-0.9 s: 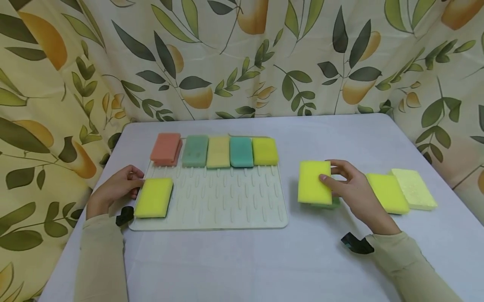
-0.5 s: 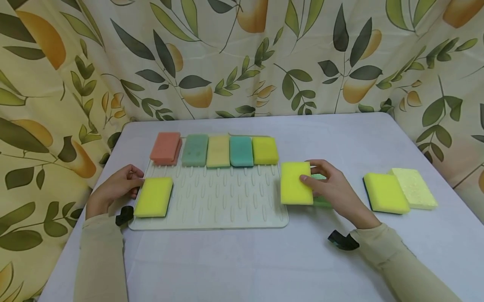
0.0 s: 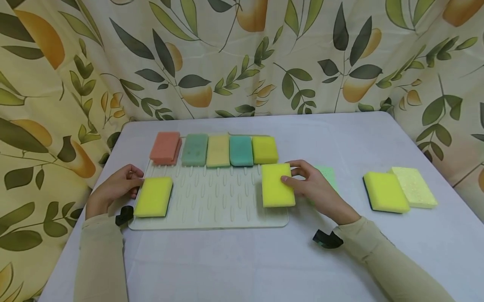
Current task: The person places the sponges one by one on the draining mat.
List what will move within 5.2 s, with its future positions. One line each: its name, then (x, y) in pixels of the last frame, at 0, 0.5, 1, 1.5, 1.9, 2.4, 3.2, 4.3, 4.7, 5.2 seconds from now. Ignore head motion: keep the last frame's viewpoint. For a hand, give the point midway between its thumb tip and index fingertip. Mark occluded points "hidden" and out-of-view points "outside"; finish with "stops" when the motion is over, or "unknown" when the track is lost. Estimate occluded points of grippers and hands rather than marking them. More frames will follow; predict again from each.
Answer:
yellow scouring sponge: (278, 185) (259, 185) (234, 190) (211, 194) (195, 195) (185, 196) stops
right hand: (291, 172) (273, 172) (250, 176) (227, 179) (214, 179) (204, 180) (203, 181) (211, 177) (226, 159) (265, 147)

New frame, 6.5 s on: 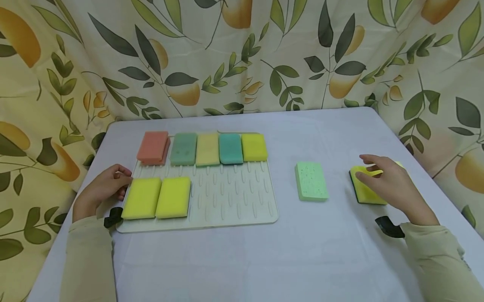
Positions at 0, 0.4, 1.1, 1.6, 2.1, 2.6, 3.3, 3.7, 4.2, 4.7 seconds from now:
yellow scouring sponge: (368, 185) (368, 185) (366, 183) (362, 182) (361, 176) (343, 176) (310, 180) (293, 183) (273, 185) (253, 186)
right hand: (366, 165) (384, 172) (379, 174) (379, 171) (380, 166) (359, 163) (322, 163) (305, 166) (286, 169) (267, 170)

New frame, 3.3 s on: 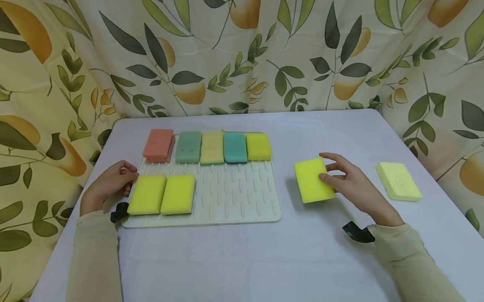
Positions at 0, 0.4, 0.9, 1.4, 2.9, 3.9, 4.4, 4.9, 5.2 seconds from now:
yellow scouring sponge: (315, 180) (298, 182) (278, 184) (259, 185) (214, 189) (207, 192) stops
right hand: (327, 163) (310, 166) (291, 169) (272, 169) (230, 175) (225, 179) (227, 179) (234, 176) (254, 161)

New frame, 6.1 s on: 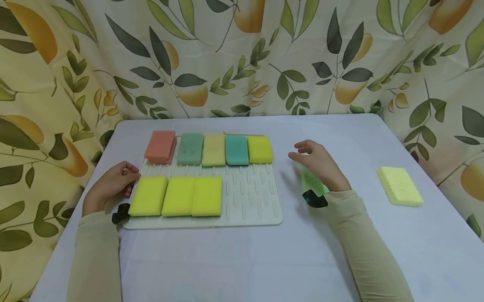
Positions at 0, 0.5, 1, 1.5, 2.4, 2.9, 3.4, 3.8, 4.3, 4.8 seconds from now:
light green speckled sponge: (314, 184) (314, 184) (314, 184) (316, 183) (305, 160) (301, 156) (297, 150) (286, 154) (273, 157) (258, 167)
right hand: (300, 151) (311, 159) (313, 166) (316, 168) (318, 144) (313, 145) (310, 140) (300, 144) (287, 146) (271, 157)

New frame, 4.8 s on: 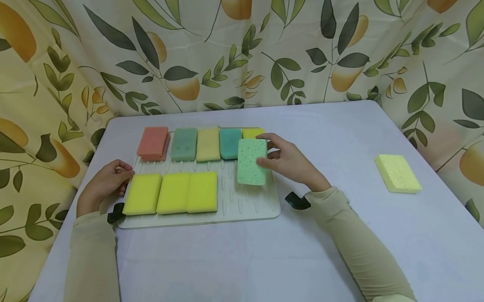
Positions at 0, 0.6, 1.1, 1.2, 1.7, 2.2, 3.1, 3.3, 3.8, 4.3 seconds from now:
light green speckled sponge: (252, 162) (240, 176) (235, 184) (234, 186) (234, 187) (231, 189) stops
right hand: (265, 150) (252, 162) (247, 170) (246, 170) (246, 171) (244, 174) (244, 174) (244, 175) (248, 169) (270, 151)

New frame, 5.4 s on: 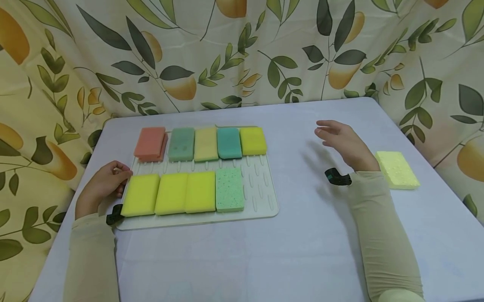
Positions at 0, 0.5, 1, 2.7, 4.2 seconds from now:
pale yellow sponge: (397, 169) (397, 169) (397, 169) hidden (345, 140)
right hand: (323, 127) (347, 120) (378, 120) unknown

